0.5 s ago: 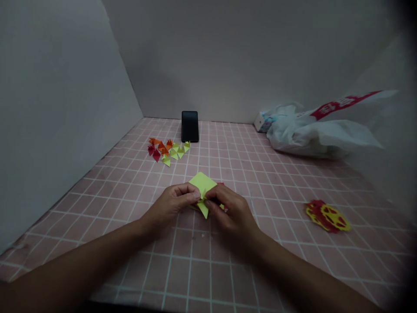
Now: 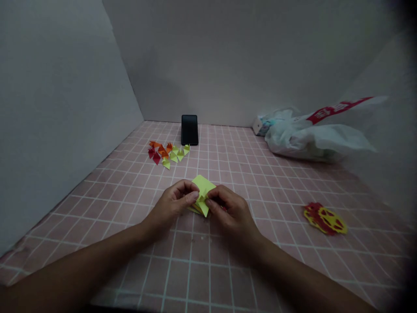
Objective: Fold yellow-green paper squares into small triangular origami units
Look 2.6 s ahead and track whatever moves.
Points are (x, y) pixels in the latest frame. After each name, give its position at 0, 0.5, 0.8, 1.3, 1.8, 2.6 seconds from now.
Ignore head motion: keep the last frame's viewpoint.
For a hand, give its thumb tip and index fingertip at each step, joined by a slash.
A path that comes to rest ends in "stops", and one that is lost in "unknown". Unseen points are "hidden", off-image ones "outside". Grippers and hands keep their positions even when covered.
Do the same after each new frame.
folded yellow-green origami unit: (203, 205) (204, 203) (196, 190) (140, 156) (147, 164) (146, 158)
left hand: (200, 194)/(198, 193) (206, 205)/(202, 196) (198, 194)/(194, 189) (141, 155)/(141, 155) (144, 157)/(142, 156) (178, 164)/(179, 163)
right hand: (208, 201)/(207, 204) (208, 199)/(207, 203) (209, 199)/(207, 194) (212, 190)/(211, 190) (216, 186)/(215, 188) (202, 210)/(201, 185)

